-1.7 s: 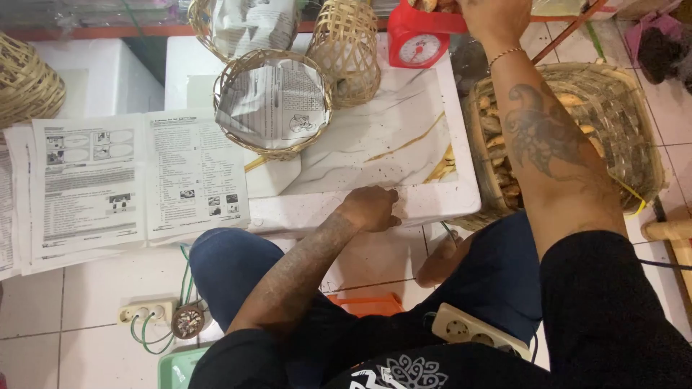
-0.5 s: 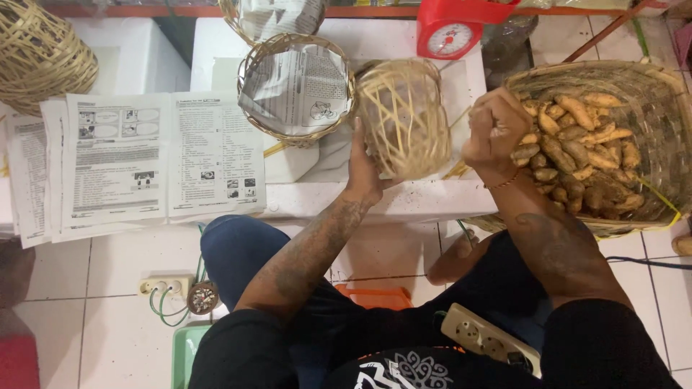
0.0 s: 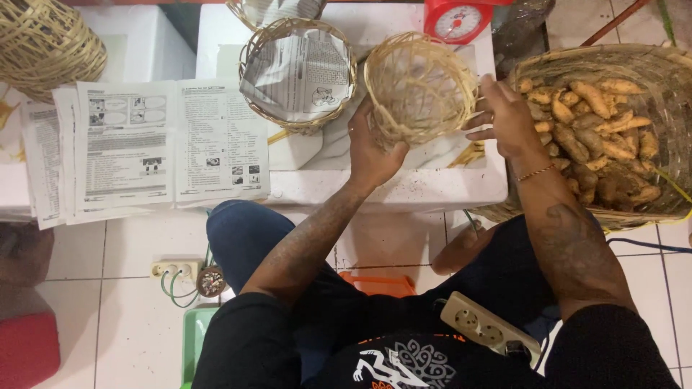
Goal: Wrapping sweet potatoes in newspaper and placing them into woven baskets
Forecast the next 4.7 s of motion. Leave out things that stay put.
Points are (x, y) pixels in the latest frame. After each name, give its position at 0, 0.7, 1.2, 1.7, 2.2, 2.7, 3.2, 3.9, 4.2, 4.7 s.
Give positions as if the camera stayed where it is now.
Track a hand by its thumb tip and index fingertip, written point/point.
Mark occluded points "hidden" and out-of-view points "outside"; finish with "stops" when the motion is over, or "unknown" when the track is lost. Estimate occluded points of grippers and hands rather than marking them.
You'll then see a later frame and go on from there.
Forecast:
printed newspaper sheet: (174, 145) (174, 145) (176, 145) (177, 140) (182, 143) (183, 143) (186, 143) (185, 141) (158, 125) (269, 223)
left hand: (404, 136)/(372, 96) (322, 166)/(322, 153) (224, 198)/(228, 177) (221, 183)/(208, 185) (220, 193)/(224, 188) (228, 196)/(225, 192) (219, 189)/(229, 171) (227, 185)/(227, 184) (111, 144)/(111, 147) (318, 274)/(316, 274)
right hand: (488, 77)/(473, 95) (508, 74)/(498, 92) (519, 81)/(530, 72) (477, 116)/(494, 86) (473, 123)/(484, 93) (470, 123)/(481, 94) (468, 126)/(476, 96) (475, 122)/(481, 98) (491, 117)/(494, 100) (439, 192)/(410, 214)

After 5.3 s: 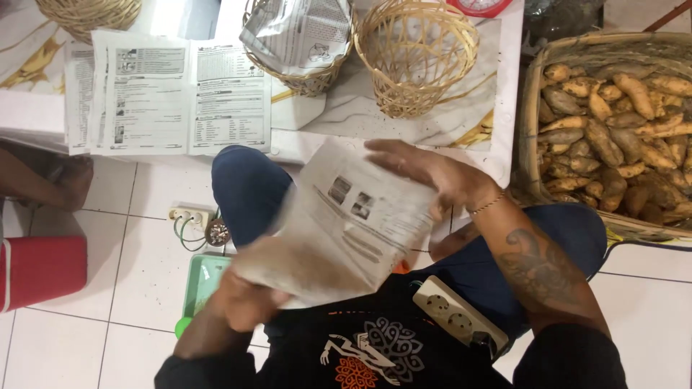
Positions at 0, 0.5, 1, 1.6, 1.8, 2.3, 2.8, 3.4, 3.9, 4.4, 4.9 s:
small woven bamboo basket: (415, 56) hidden hidden (391, 109) hidden hidden hidden hidden (415, 80) (434, 93) (434, 99)
printed newspaper sheet: (341, 227) (395, 106) (446, 98) (481, 81) (454, 101) (443, 99) (453, 97) (440, 96) (444, 100) (451, 111) (442, 133)
left hand: (298, 286)/(312, 261) (320, 47)/(317, 9) (388, 88)/(344, 24) (366, 126)/(381, 75) (365, 116)/(381, 72) (377, 104)/(348, 67) (377, 104)/(355, 73) (376, 111)/(354, 79) (374, 115)/(353, 62) (381, 115)/(385, 86) (380, 116)/(384, 95)
right hand: (439, 208)/(369, 143) (541, 125)/(482, 86) (505, 94)/(507, 73) (561, 87)/(563, 56) (531, 95)/(529, 74) (515, 93)/(523, 63) (436, 117)/(443, 87) (411, 127)/(411, 115) (407, 140)/(420, 134) (408, 137)/(414, 125) (411, 127)/(420, 116)

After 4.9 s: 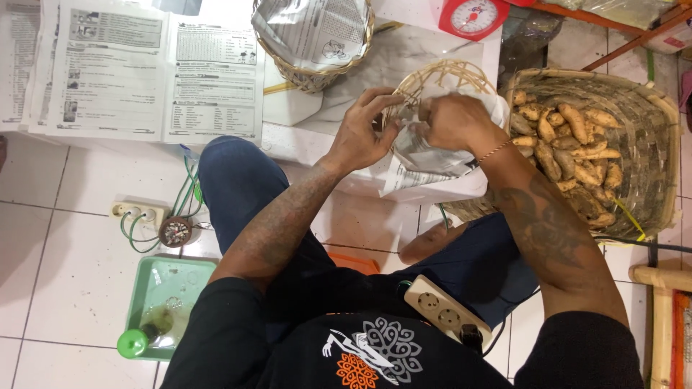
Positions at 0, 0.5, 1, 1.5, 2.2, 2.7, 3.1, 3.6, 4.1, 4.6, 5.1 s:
small woven bamboo basket: (446, 108) (439, 111) (446, 106) (461, 98) (466, 98) (466, 97) (467, 95) (469, 98) (469, 47) hidden hidden
printed newspaper sheet: (443, 140) (457, 110) (447, 95) (523, 61) stops
printed newspaper sheet: (164, 76) (164, 76) (164, 76) (164, 76) (164, 75) (162, 75) (164, 70) (148, 110) (487, 168) (458, 135) (458, 128)
left hand: (396, 118)/(404, 98) (391, 118)/(396, 101) (410, 158)/(416, 140) (227, 125)/(234, 97) (199, 143)/(197, 126) (195, 147)/(202, 128) (189, 130)/(191, 126) (177, 158)/(173, 146) (379, 194)/(374, 189) (407, 78)/(382, 92) (403, 87)/(385, 84)
right hand: (418, 132)/(422, 122) (411, 164)/(410, 147) (463, 157)/(457, 135) (446, 154)/(453, 128) (442, 153)/(452, 130) (438, 154)/(448, 133) (438, 153)/(448, 130) (449, 143)/(448, 136) (454, 154)/(457, 136) (496, 133)/(494, 123) (527, 136)/(513, 136)

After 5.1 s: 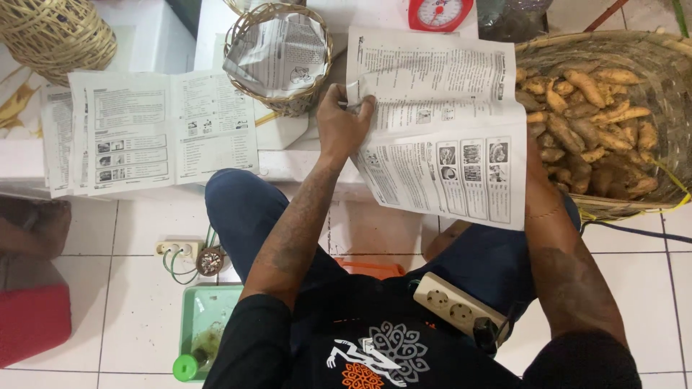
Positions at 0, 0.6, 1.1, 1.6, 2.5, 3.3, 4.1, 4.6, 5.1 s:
small woven bamboo basket: hidden hidden (436, 115) (429, 114) (432, 116) (420, 109) (426, 119) (419, 114) (421, 122)
printed newspaper sheet: (403, 67) (403, 67) (403, 67) (403, 67) (403, 67) (447, 57) hidden hidden (423, 57)
printed newspaper sheet: (436, 124) (431, 108) (433, 115) (429, 119) (432, 116) (413, 113) (419, 119) (411, 113) (411, 119)
left hand: (369, 98)/(352, 98) (375, 100)/(345, 83) (399, 117)/(403, 119) (403, 126)/(400, 130) (421, 171)/(416, 142) (381, 115)/(378, 94) (379, 122)/(392, 89) (376, 123)/(381, 90) (371, 124)/(382, 93)
right hand: (503, 120)/(492, 122) (406, 133)/(406, 107) (407, 136)/(416, 127) (415, 127)/(406, 112) (416, 127)/(418, 119) (452, 90)/(464, 56) (410, 73)/(409, 69) unknown

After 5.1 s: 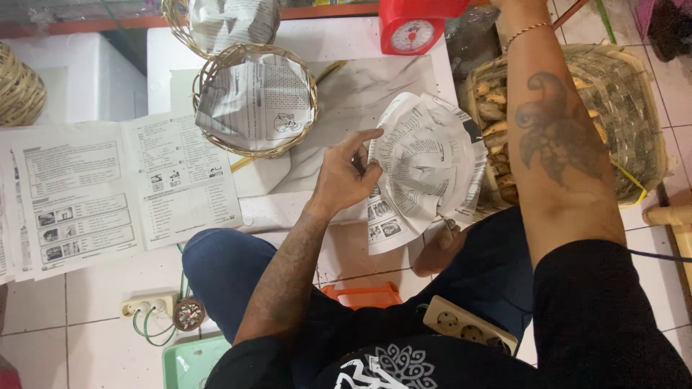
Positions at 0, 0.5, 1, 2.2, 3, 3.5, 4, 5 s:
small woven bamboo basket: (426, 162) (415, 159) (414, 154) (416, 154) (418, 148) (418, 155) stops
printed newspaper sheet: (422, 165) (409, 165) (409, 163) (412, 164) (415, 153) (414, 161) (416, 160) (420, 167)
slender brown sweet potato: hidden (405, 152) (391, 152) (390, 158) (397, 163) stops
plump orange sweet potato: hidden hidden hidden hidden hidden hidden (443, 27) (394, 152)
left hand: (372, 166)/(382, 135) (361, 160)/(368, 126) (363, 162)/(372, 126) (366, 158)/(376, 123) stops
right hand: outside/(510, 2) (406, 159)/(406, 137) (396, 158)/(400, 144) (399, 151)/(408, 150) unknown

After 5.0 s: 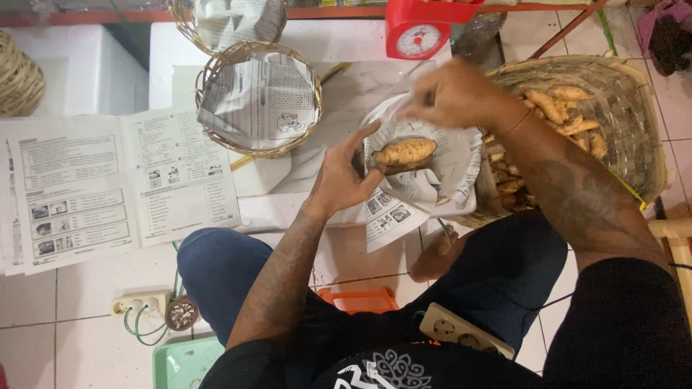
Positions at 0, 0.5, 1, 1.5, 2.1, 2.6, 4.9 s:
left hand: (374, 172)/(379, 124) (379, 172)/(379, 127) (378, 172)/(380, 126) (372, 175)/(379, 124) (372, 175)/(377, 123) (374, 174)/(367, 115) (374, 176)/(369, 120)

